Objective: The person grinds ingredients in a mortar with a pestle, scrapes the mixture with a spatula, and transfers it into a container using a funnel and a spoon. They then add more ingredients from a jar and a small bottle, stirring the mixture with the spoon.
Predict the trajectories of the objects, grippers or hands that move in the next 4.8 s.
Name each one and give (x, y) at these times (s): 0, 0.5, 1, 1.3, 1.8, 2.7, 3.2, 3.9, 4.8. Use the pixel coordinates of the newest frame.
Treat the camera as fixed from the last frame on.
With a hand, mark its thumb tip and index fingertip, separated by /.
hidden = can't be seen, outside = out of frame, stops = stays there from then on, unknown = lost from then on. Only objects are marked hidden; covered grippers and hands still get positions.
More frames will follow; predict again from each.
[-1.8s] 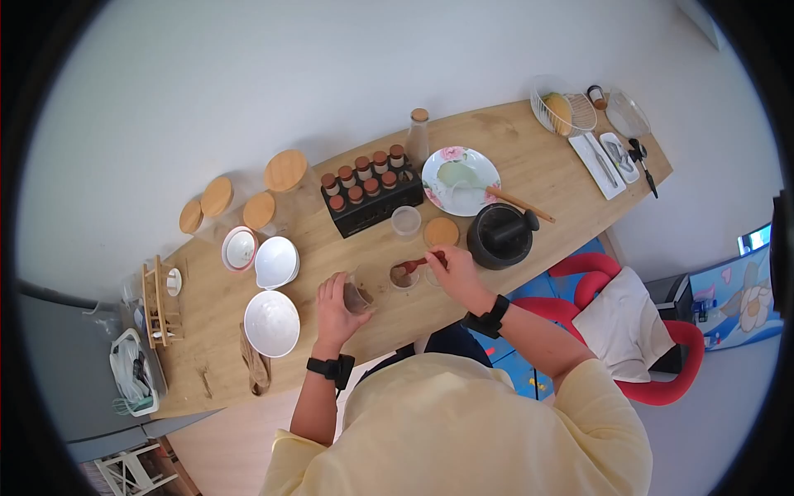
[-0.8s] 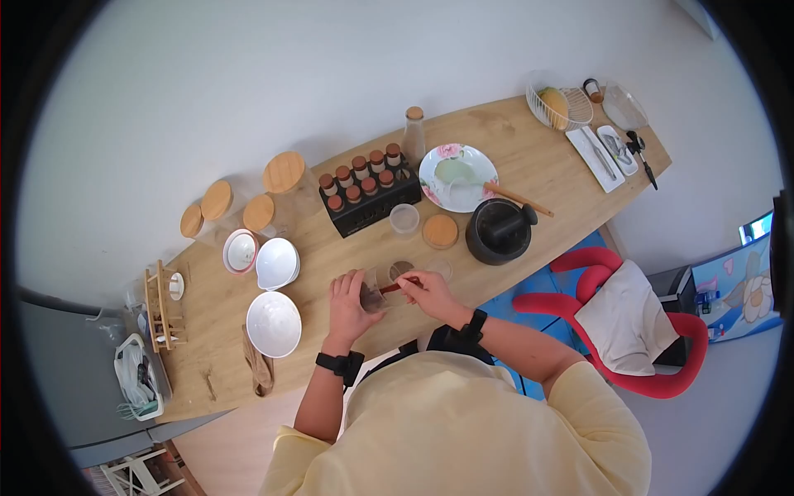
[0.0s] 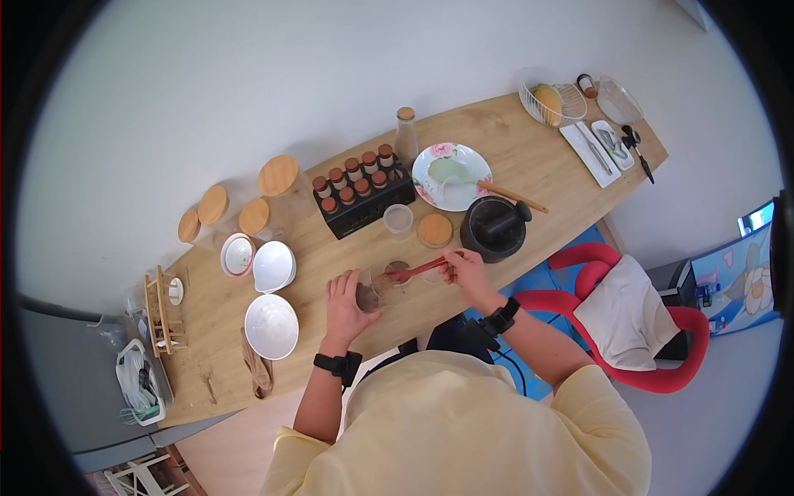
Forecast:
red-brown wooden spoon: (419, 269) (440, 254) (424, 259) (422, 267) (394, 288) (405, 276) (434, 262) (431, 255) (402, 284)
right hand: (447, 250)/(439, 258) (464, 237)/(458, 245) (439, 251)/(439, 250) (427, 274)/(425, 266) (401, 295)/(395, 284) (426, 257)/(420, 266) (457, 244)/(452, 252) (445, 241)/(445, 245) (415, 288)/(411, 280)

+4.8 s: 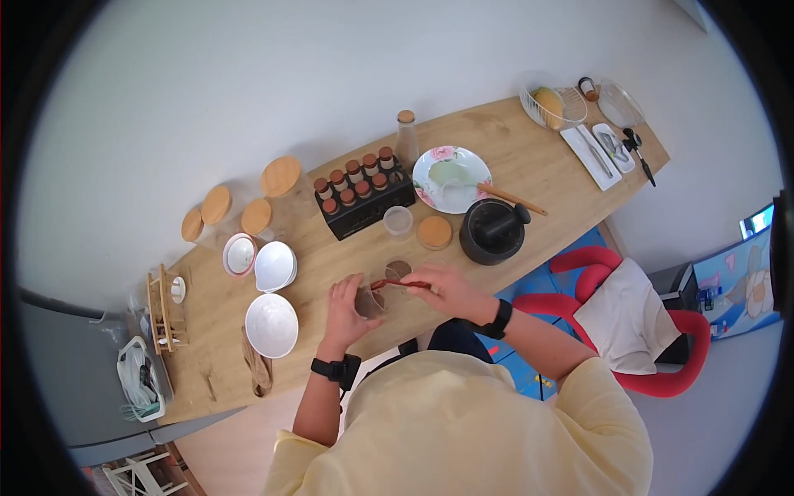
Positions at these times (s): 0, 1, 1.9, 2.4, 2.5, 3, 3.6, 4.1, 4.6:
red-brown wooden spoon: (399, 284) (407, 277) (429, 253) (410, 270) (410, 272) (391, 289) (402, 288) (426, 264) (425, 256)
right hand: (412, 288)/(408, 280) (433, 258)/(426, 266) (445, 238)/(444, 244) (416, 278)/(416, 269) (417, 285)/(416, 276) (405, 293)/(400, 286) (422, 270)/(415, 280) (454, 246)/(446, 253) (437, 250)/(437, 249)

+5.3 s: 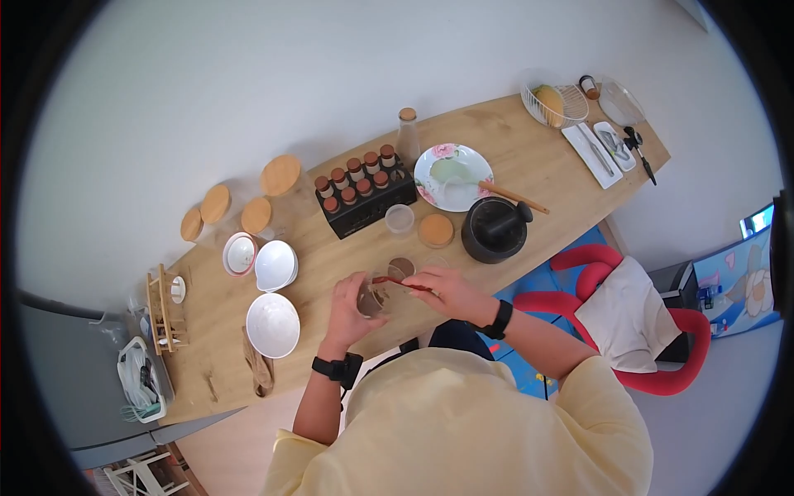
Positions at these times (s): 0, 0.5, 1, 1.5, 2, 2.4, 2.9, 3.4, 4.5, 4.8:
red-brown wooden spoon: (399, 283) (398, 296) (411, 279) (439, 256) (423, 258) (417, 282) (402, 297) (413, 285) (427, 258) (421, 266)
right hand: (414, 293)/(408, 282) (415, 283)/(408, 289) (436, 261)/(429, 270) (464, 240)/(458, 247) (435, 259)/(434, 253) (436, 294)/(432, 283) (413, 293)/(408, 293) (435, 270)/(428, 276) (439, 254)/(440, 251) (431, 282)/(428, 272)

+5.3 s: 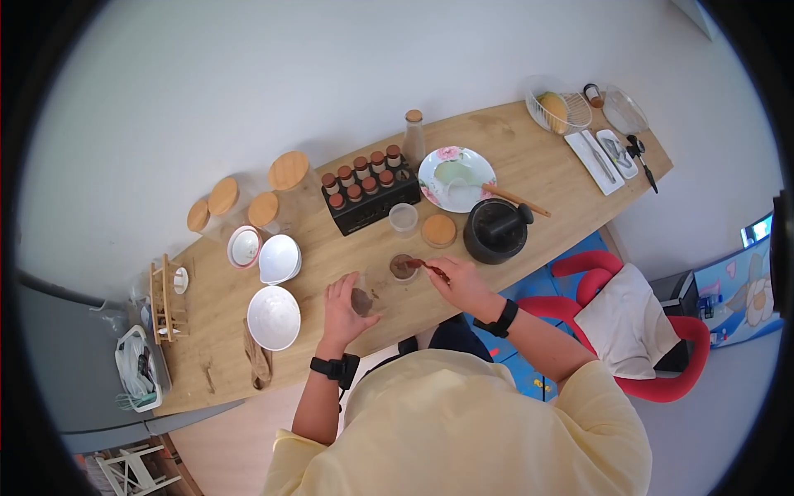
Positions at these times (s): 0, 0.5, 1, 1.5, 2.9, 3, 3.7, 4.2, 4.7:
red-brown wooden spoon: (424, 264) (405, 287) (407, 289) (438, 252) (426, 262) (432, 252) (387, 288) (444, 204) (438, 198)
glass jar with brown powder: (362, 296) (376, 294) (375, 293) (359, 288) (354, 287) (355, 286) (360, 284) (337, 285) (339, 287)
left hand: (376, 316)/(357, 273) (389, 316)/(373, 271) (388, 314)/(372, 268) (373, 305)/(352, 265) (367, 309)/(339, 270) (370, 309)/(338, 270) (380, 307)/(342, 266) (359, 297)/(316, 274) (361, 300)/(320, 277)
right hand: (430, 275)/(430, 266) (415, 295)/(409, 284) (425, 275)/(420, 281) (466, 239)/(458, 244) (444, 276)/(441, 264) (455, 260)/(452, 252) (420, 313)/(410, 297) (464, 227)/(456, 227) (447, 206)/(437, 211)

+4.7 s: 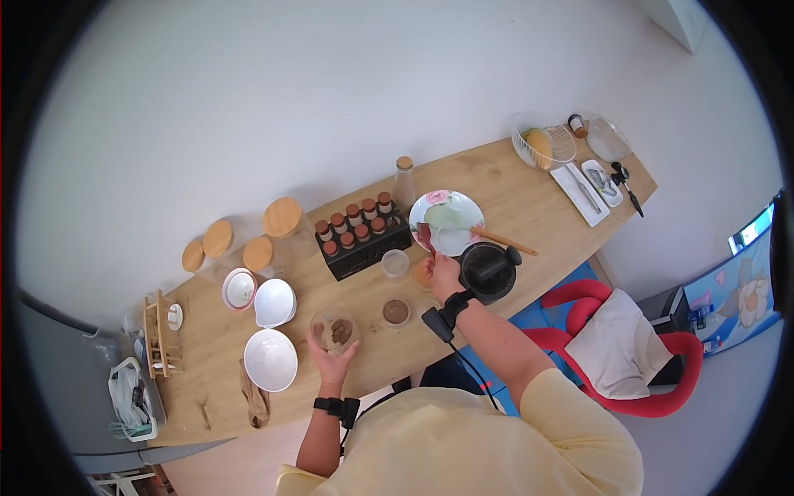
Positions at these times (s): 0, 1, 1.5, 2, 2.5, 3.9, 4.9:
glass jar with brown powder: (335, 332) (324, 312) stops
small clear plastic container: (396, 312) (396, 312) (396, 312) (395, 310) (385, 312) (385, 318) (403, 381)
clear plastic lid: (427, 309) (426, 314) (439, 292) (423, 291) (387, 301) (400, 309) (413, 386)
left hand: (357, 344)/(317, 323) (344, 321)/(303, 310) (387, 341)/(360, 317) (409, 324)/(388, 295) (400, 329)/(382, 278) (404, 339)/(374, 276) (413, 404)/(411, 303)
right hand: (437, 250)/(428, 255) (428, 325)/(416, 300) (428, 299)/(436, 284) (420, 299)/(423, 284) (402, 322)/(374, 304) (422, 326)/(424, 287) (425, 414)/(381, 365)

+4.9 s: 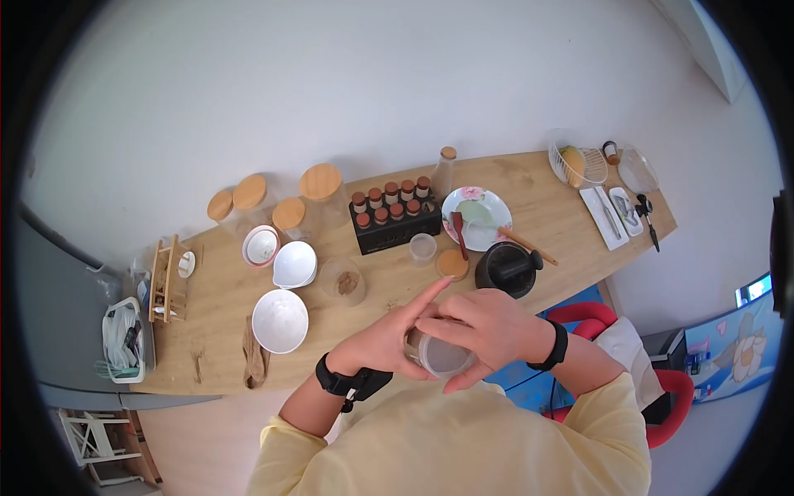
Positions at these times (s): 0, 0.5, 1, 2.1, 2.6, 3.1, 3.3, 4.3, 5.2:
small clear plastic container: (432, 348) (441, 323) (420, 288) (390, 254) stops
clear plastic lid: (445, 351) (454, 322) (431, 276) (390, 251) stops
round bamboo lid: (452, 264) (452, 264) (452, 264) (452, 264) (452, 264) (443, 274) (442, 278) (346, 279) (350, 276)
left hand: (435, 375)/(452, 273) (448, 353)/(446, 262) (411, 305)/(383, 251) (335, 300)/(318, 285) (361, 295)/(310, 262) (366, 299)/(321, 263) (367, 301)/(320, 265) (337, 283)/(334, 271) (374, 297)/(338, 262)
right hand: (447, 385)/(418, 326) (445, 338)/(443, 296) (418, 297)/(421, 262) (420, 259)/(429, 243) (446, 265)/(441, 248) (447, 277)/(443, 265) (448, 297)/(440, 266) (352, 299)/(356, 263) (397, 270)/(400, 264)

